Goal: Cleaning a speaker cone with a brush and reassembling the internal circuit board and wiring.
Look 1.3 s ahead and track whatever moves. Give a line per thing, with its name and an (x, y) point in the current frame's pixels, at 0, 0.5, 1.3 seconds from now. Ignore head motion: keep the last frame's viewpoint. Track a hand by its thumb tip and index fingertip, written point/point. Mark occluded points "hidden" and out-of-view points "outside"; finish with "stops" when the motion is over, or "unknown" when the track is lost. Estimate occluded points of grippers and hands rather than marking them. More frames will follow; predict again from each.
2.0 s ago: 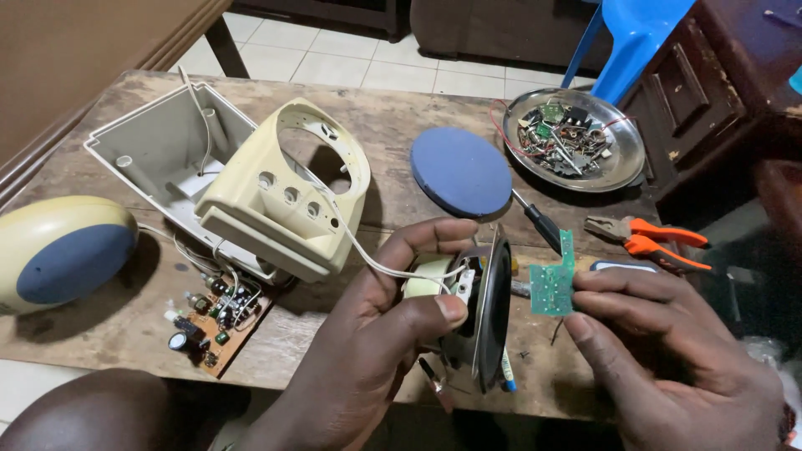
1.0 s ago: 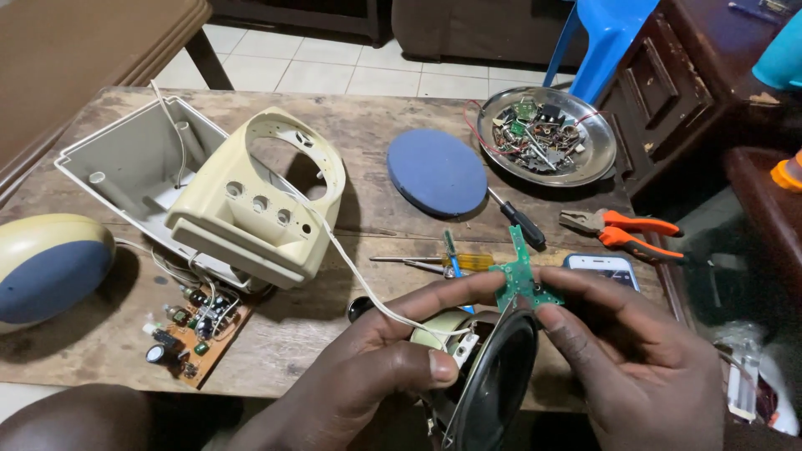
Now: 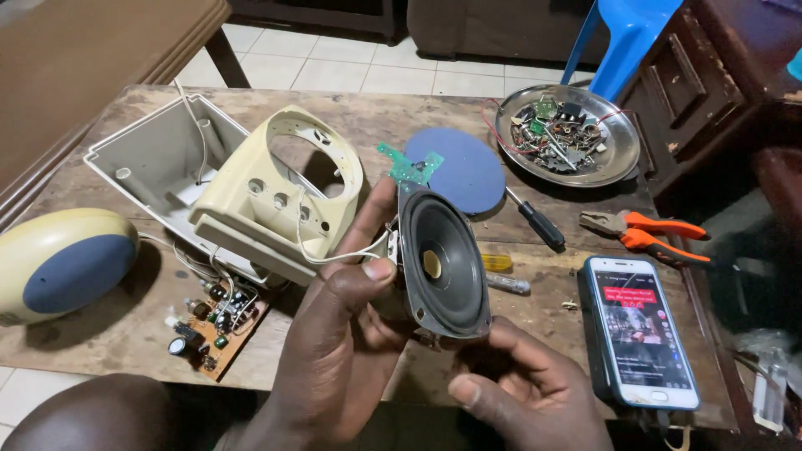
round speaker driver with wires: (435, 264) (437, 271) (522, 352)
small green circuit board: (411, 169) (430, 182) (532, 265)
left hand: (391, 267)/(392, 184) (424, 285)/(410, 191) (531, 382)/(525, 270)
right hand: (456, 379)/(451, 339) (553, 343)/(544, 322) (563, 313)/(554, 277)

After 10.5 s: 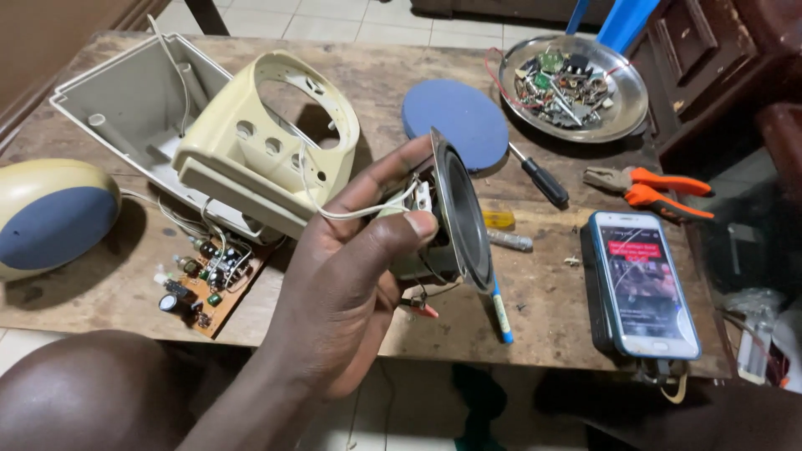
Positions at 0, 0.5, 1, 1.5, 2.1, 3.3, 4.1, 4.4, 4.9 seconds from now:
round speaker driver with wires: (447, 219) (441, 218) (443, 221) (436, 216) (421, 201) (409, 200) (456, 233) (445, 225) (438, 220)
small green circuit board: hidden hidden (581, 405) (527, 333) (485, 299) (504, 270) (492, 296) (506, 291) (506, 295)
left hand: (432, 222)/(435, 138) (421, 221)/(430, 131) (429, 222)/(436, 138) (417, 214)/(426, 136) (378, 198)/(395, 130) (363, 194)/(366, 148) (416, 229)/(413, 182) (402, 223)/(404, 172) (393, 216)/(390, 165)

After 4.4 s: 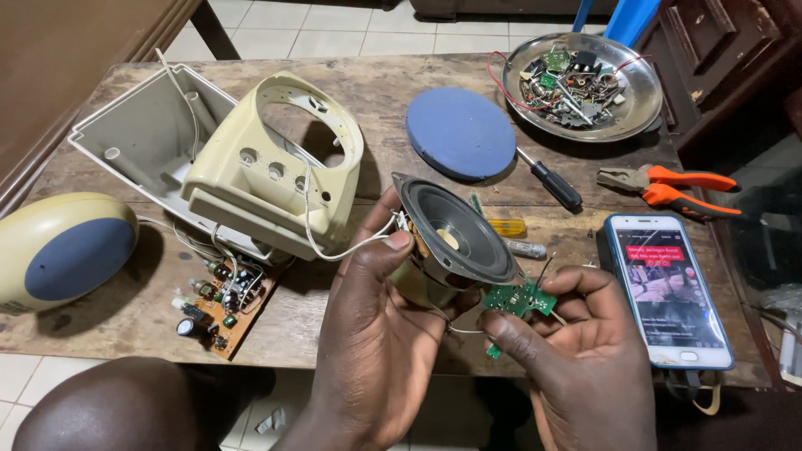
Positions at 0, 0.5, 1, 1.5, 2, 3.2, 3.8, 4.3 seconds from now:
round speaker driver with wires: (447, 239) (440, 234) (443, 238) (487, 258) (460, 255) stops
small green circuit board: (516, 302) (517, 305) (550, 312) (597, 300) (530, 229) (529, 243) (529, 245) (540, 237)
left hand: (401, 242)/(405, 187) (392, 235)/(390, 180) (431, 242)/(405, 177) (502, 287)/(487, 204) (476, 273)/(467, 217) (487, 280)/(476, 237) (487, 280)/(475, 238) (474, 276)/(473, 220)
right hand: (490, 321)/(550, 290) (492, 334)/(527, 290) (513, 323)/(564, 296) (599, 330)/(589, 332) (562, 222)/(544, 239) (563, 222)/(537, 250) (570, 241)/(538, 249) (560, 260)/(553, 222)

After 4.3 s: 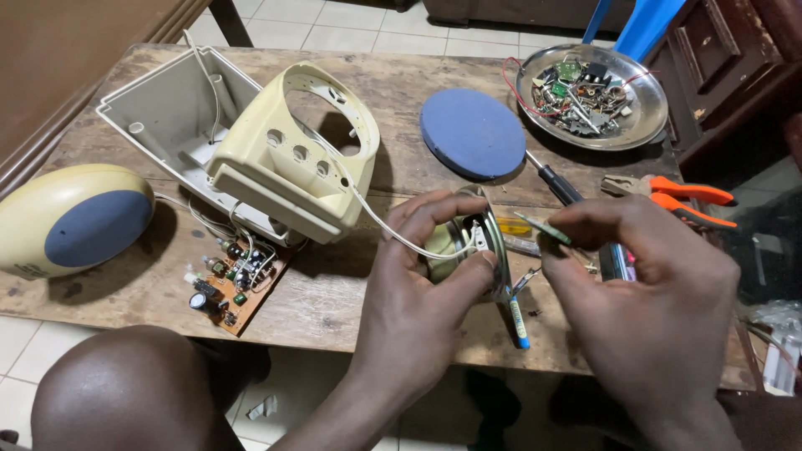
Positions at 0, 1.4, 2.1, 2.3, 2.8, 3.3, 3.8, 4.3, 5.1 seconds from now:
round speaker driver with wires: (472, 244) (485, 297) (473, 283) (472, 279) (479, 284) (487, 296) (492, 297) (484, 288) (476, 264)
small green circuit board: (545, 229) (486, 237) (468, 220) (465, 219) (467, 227) (484, 242) (496, 247) (506, 249) (534, 232)
left hand: (482, 261)/(484, 209) (499, 272)/(503, 228) (483, 251)/(480, 225) (478, 251)/(474, 223) (479, 252)/(478, 222) (505, 260)/(506, 250) (497, 277)/(499, 252) (506, 280)/(505, 252) (497, 277)/(489, 242)
right hand: (563, 252)/(559, 215) (509, 257)/(508, 225) (531, 274)/(533, 262) (533, 266)/(525, 259) (519, 253)/(512, 238) (511, 262)/(519, 255) (511, 265)/(537, 234) (508, 268)/(509, 256) (522, 251)/(506, 233)

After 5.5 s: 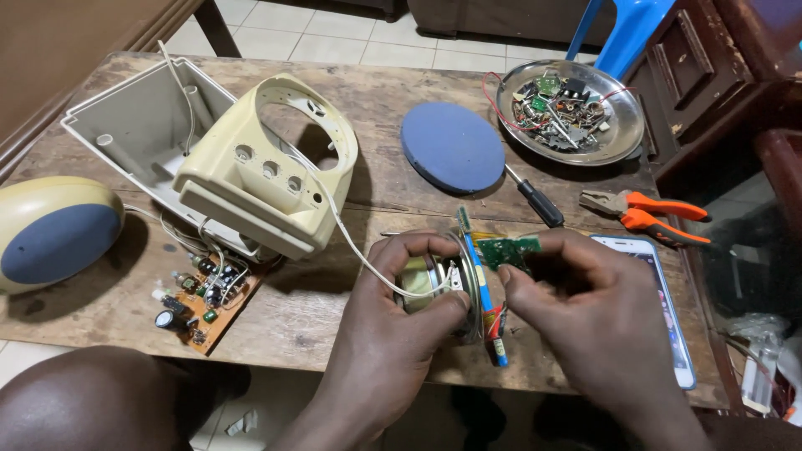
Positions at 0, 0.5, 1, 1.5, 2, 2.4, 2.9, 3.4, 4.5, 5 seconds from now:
round speaker driver with wires: (445, 281) (440, 274) (433, 268) (433, 270) (432, 269) (438, 272) (445, 281) (446, 303) (431, 297) (417, 291)
small green circuit board: (508, 251) (500, 259) (493, 262) (490, 262) (494, 260) (526, 241) (509, 240) (463, 261) (421, 259) (415, 244)
left hand: (462, 297)/(458, 258) (446, 297)/(446, 253) (452, 293)/(443, 251) (451, 295)/(445, 252) (448, 295)/(443, 253) (453, 290)/(455, 250) (460, 295)/(467, 249) (459, 289)/(460, 261) (431, 268)/(424, 253) (420, 259)/(408, 236)
right hand: (503, 275)/(506, 267) (523, 277)/(513, 256) (510, 275)/(506, 264) (507, 270)/(505, 269) (508, 268)/(510, 266) (520, 259)/(525, 256) (505, 263)/(513, 260) (474, 283)/(476, 263) (472, 286)/(477, 277) (486, 278)/(490, 280)

